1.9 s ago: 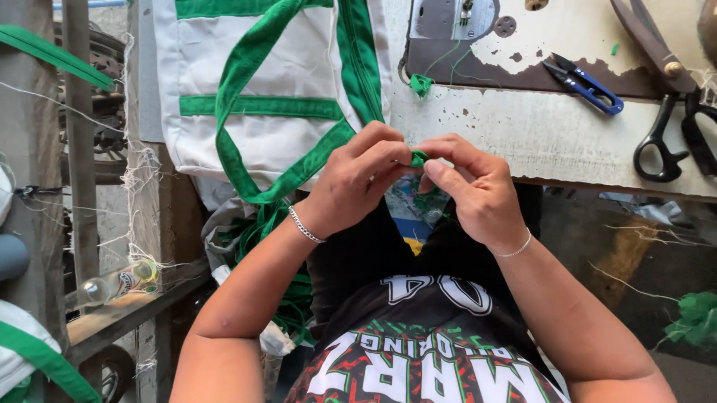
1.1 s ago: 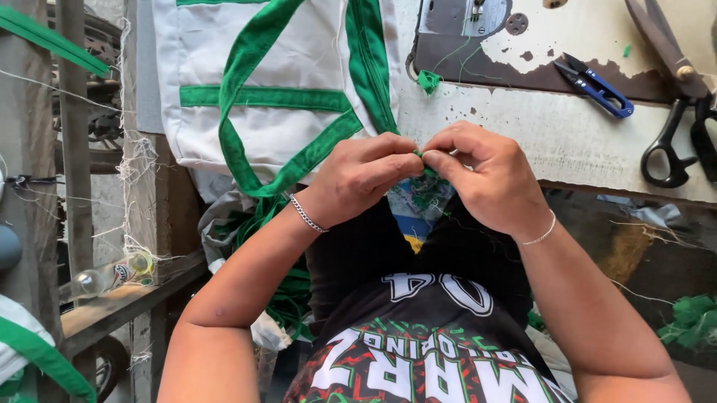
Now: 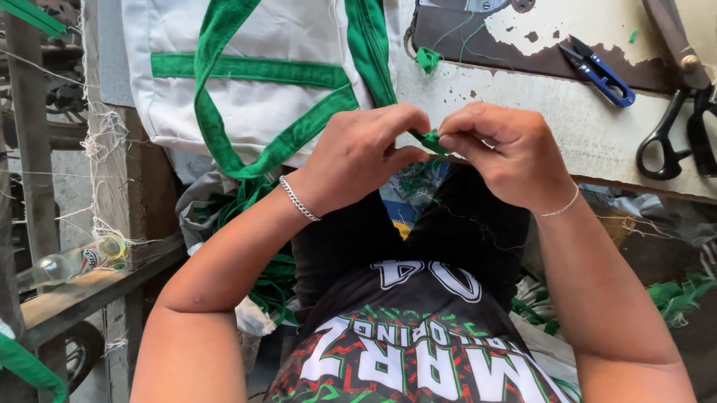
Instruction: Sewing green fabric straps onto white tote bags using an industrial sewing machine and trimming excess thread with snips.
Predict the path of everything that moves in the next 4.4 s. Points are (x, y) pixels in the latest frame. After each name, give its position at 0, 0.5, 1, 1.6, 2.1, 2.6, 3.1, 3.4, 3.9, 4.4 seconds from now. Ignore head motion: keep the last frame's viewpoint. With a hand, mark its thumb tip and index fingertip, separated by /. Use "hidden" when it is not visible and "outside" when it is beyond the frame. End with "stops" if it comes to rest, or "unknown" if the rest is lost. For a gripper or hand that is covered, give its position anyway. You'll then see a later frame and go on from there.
white tote bag with green straps: (255, 65) (253, 64) (264, 93) (267, 95) (268, 93) (264, 94) (261, 103) (265, 102) (280, 91) (297, 45)
left hand: (428, 145)/(423, 135) (426, 148)/(412, 134) (403, 179)/(392, 169) (394, 173)/(396, 167) (394, 168)/(396, 164) (400, 171)/(397, 168) (403, 175)/(404, 173) (402, 178)/(405, 175) (397, 189)/(427, 173) (461, 150)/(455, 141)
right hand: (444, 141)/(439, 144) (446, 142)/(437, 143) (416, 173)/(412, 171) (416, 169)/(413, 171) (436, 156)/(421, 165) (415, 169)/(412, 178) (411, 170)/(415, 177) (412, 178)/(410, 180) (426, 181)/(430, 178) (466, 142)/(467, 140)

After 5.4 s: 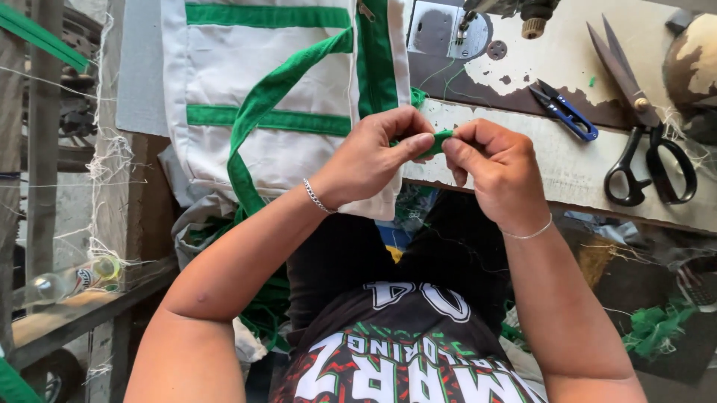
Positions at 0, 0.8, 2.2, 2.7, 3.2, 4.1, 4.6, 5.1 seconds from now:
white tote bag with green straps: (286, 81) (287, 100) hidden hidden (277, 179) (246, 30) (258, 52) (253, 43)
left hand: (436, 136)/(440, 142) (409, 176)/(416, 146) unknown
right hand: (445, 141)/(445, 151) (436, 154)/(441, 173) (456, 288)/(463, 258) (454, 290)/(448, 269) (445, 283)/(450, 264) (421, 113)/(421, 123) (439, 150)/(429, 139) (430, 133)/(424, 137)

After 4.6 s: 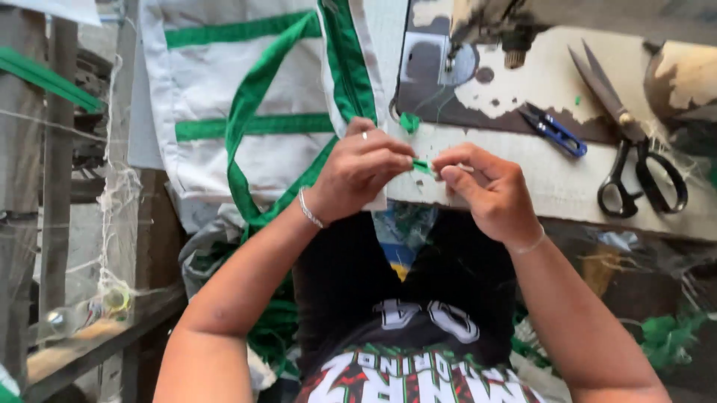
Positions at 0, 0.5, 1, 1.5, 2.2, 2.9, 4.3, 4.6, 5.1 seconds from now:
white tote bag with green straps: (263, 87) (258, 80) (256, 83) (264, 84) (263, 84) (270, 85) (272, 98) (283, 94) (280, 93)
left hand: (410, 162)/(411, 170) (415, 161)/(412, 171) (417, 153)/(413, 154) (427, 153)/(424, 154) (418, 142)/(421, 137) (423, 150)/(428, 147) (422, 164)/(427, 158) (426, 177)/(428, 169) (426, 173)/(425, 167)
right hand: (439, 170)/(429, 160) (430, 155)/(425, 158) (428, 160)/(425, 158) (433, 149)/(447, 143) (428, 149)/(431, 139) (436, 152)/(436, 151) (433, 163)/(446, 142) (422, 177)/(432, 151) (430, 166)/(437, 167)

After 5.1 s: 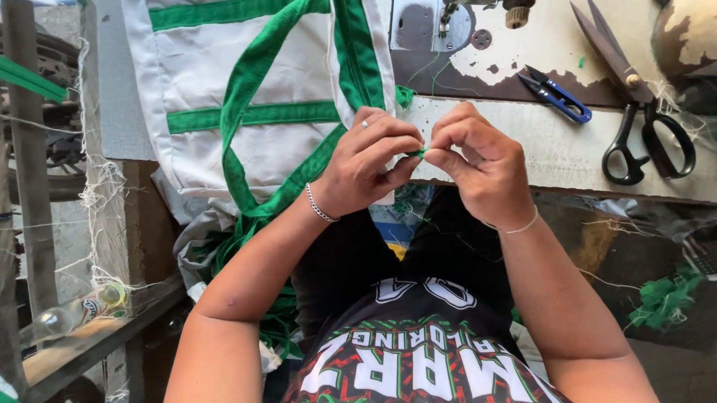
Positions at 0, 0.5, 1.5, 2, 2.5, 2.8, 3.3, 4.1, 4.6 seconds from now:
white tote bag with green straps: (258, 76) (257, 74) (257, 73) (257, 74) (259, 70) (263, 74) (257, 97) stops
blue thread snips: (556, 95) (556, 95) (556, 95) (556, 95) (556, 95) (556, 95) (490, 136) (438, 157) (426, 158)
left hand: (421, 155)/(420, 149) (416, 150)/(422, 147) (413, 146)/(414, 148) (414, 140)/(418, 134) (412, 133)/(412, 131) (409, 136)/(410, 132) (394, 138)/(397, 139) (395, 140)/(400, 140) (400, 144)/(403, 141)
right hand: (424, 147)/(433, 148) (433, 152)/(433, 154) (423, 143)/(423, 140) (422, 146)/(419, 141) (417, 143)/(431, 139) (425, 138)/(428, 135) (510, 119)/(500, 118) (431, 163)/(426, 149) (428, 166)/(423, 149)

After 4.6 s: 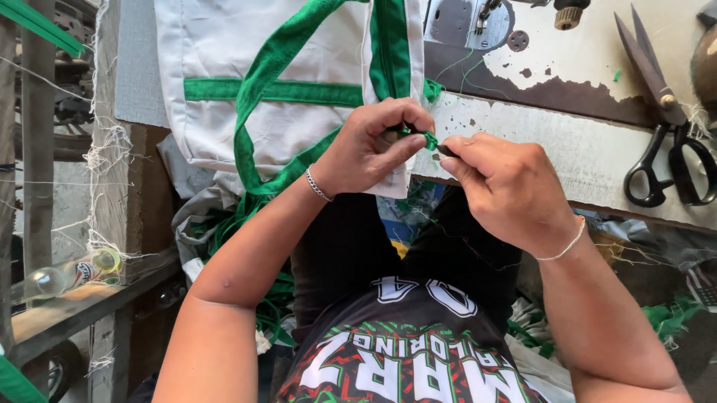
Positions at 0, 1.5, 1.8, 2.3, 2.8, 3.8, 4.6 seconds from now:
white tote bag with green straps: (286, 74) (287, 78) (284, 80) (286, 83) (277, 81) (253, 16) (268, 40)
blue thread snips: (450, 153) (570, 99) stops
left hand: (425, 135)/(429, 132) (439, 133)/(438, 139) (439, 114)/(430, 141) (440, 143)/(438, 140) (392, 132)/(405, 116) (389, 70)/(412, 63) (437, 112)/(423, 117)
right hand: (450, 161)/(446, 144) (441, 151)/(435, 150) (441, 150)/(445, 151) (444, 138)/(450, 131) (455, 141)/(458, 145) (448, 91)/(439, 95) (431, 112)/(432, 109)

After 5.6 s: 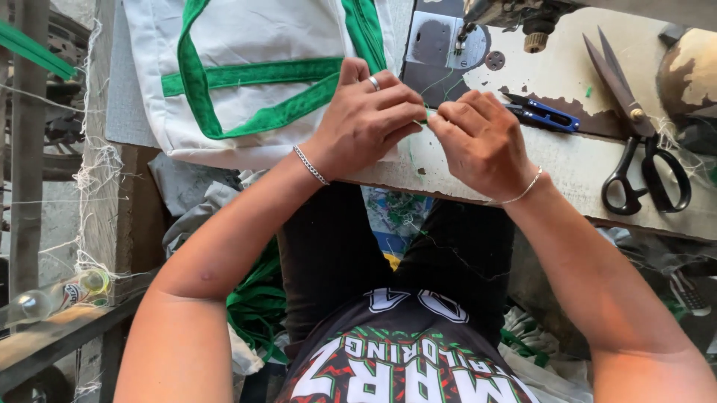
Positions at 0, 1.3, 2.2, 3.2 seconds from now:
white tote bag with green straps: (260, 62) (272, 53) (267, 43) (257, 56)
left hand: (425, 116)/(418, 116) (445, 128)/(451, 71) (440, 103)/(454, 56) (440, 102)/(456, 55)
right hand: (439, 115)/(434, 118) (460, 107)/(458, 79) (447, 111)/(462, 59) (446, 101)/(461, 60)

